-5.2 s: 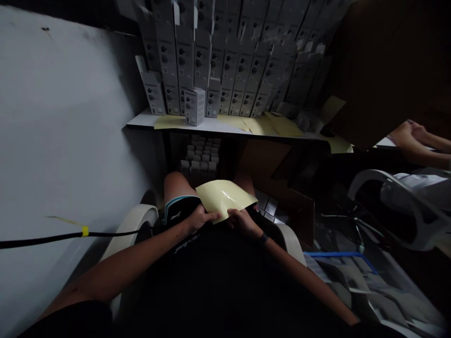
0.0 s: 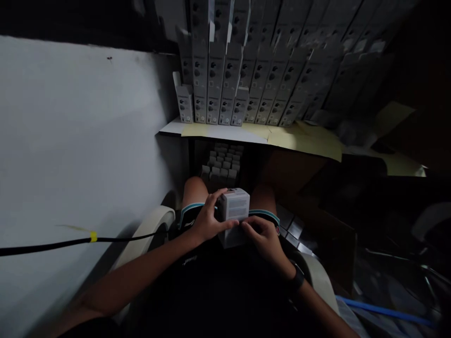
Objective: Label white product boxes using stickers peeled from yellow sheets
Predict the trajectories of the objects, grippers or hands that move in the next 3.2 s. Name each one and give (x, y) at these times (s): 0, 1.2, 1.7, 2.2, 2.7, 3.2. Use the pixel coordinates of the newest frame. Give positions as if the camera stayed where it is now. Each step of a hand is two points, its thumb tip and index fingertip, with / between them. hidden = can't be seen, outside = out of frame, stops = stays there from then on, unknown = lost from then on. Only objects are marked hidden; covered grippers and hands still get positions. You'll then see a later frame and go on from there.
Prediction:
left hand: (235, 223)/(225, 191) (230, 248)/(230, 208) stops
right hand: (241, 223)/(240, 228) (244, 229)/(240, 230) (247, 232)/(244, 231) (245, 235)/(242, 235) (242, 240)/(240, 237) (239, 237)/(240, 235)

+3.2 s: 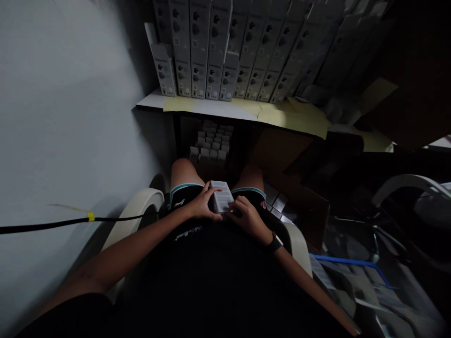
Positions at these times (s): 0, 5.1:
white product box: (228, 84) (227, 160)
left hand: (220, 221)/(221, 190) (233, 161)/(228, 163)
right hand: (228, 213)/(229, 211) (235, 142)/(235, 138)

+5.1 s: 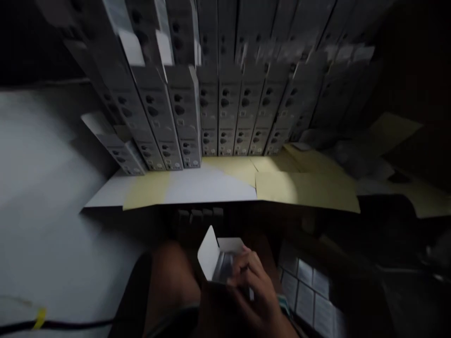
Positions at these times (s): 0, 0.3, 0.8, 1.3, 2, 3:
white product box: (225, 269) (240, 303) (226, 309) (221, 310) (225, 328) (223, 328)
left hand: (235, 271)/(228, 256) (240, 312)/(217, 268) unknown
right hand: (235, 285)/(234, 287) (253, 285)/(254, 260) (225, 293)/(217, 267) (226, 297)/(216, 273) (231, 309)/(225, 284) (225, 299)/(219, 279)

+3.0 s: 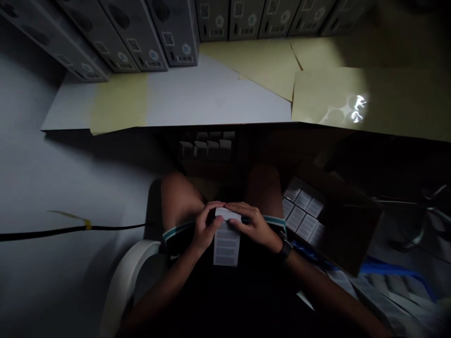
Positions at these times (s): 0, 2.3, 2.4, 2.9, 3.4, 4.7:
yellow sticker sheet: (366, 100) hidden (354, 114) (288, 194) (257, 204) (244, 243)
white product box: (227, 238) (182, 79) (182, 84) stops
left hand: (222, 218)/(222, 207) (150, 52)/(140, 58) (154, 60)/(140, 63) (238, 185)/(234, 166) (245, 194)/(246, 197) (247, 222)/(252, 218)

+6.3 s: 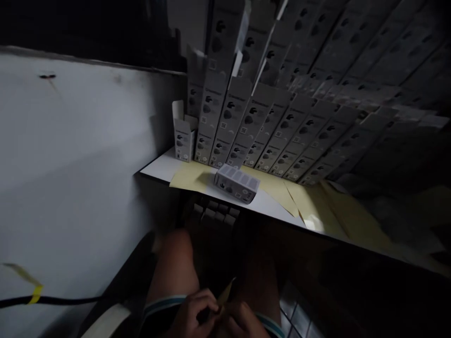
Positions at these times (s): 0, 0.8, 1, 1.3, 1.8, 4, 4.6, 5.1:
yellow sticker sheet: (225, 299) outside outside outside outside (302, 213) stops
left hand: (219, 313)/(217, 316) (213, 331)/(213, 316) (208, 323)/(211, 318) (199, 315)/(202, 310) (199, 325)/(196, 305) (192, 295)/(192, 309) (240, 285)/(242, 291) (280, 300)/(274, 278)
right hand: (224, 317)/(219, 320) (215, 325)/outside (215, 325)/outside (207, 319)/(218, 336) (200, 315)/(212, 337) (295, 238)/(294, 253) (251, 294)/(246, 290) (280, 299)/(275, 306)

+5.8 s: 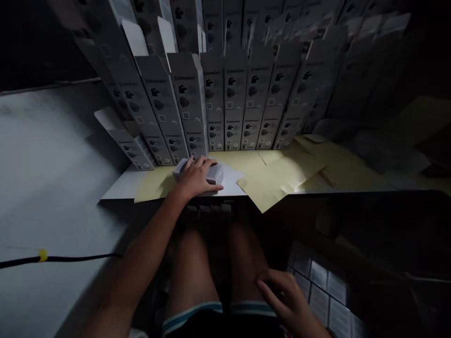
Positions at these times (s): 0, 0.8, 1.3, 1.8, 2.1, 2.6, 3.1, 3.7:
white product box: (201, 174) (215, 335) outside outside outside outside outside outside
left hand: (220, 187)/(217, 164) (197, 277)/(219, 269) outside/(231, 298) outside/(240, 322) outside outside outside outside
right hand: (257, 282)/(256, 292) (232, 289)/(221, 294) (253, 291)/(242, 304) (269, 307)/(252, 314) outside outside outside outside

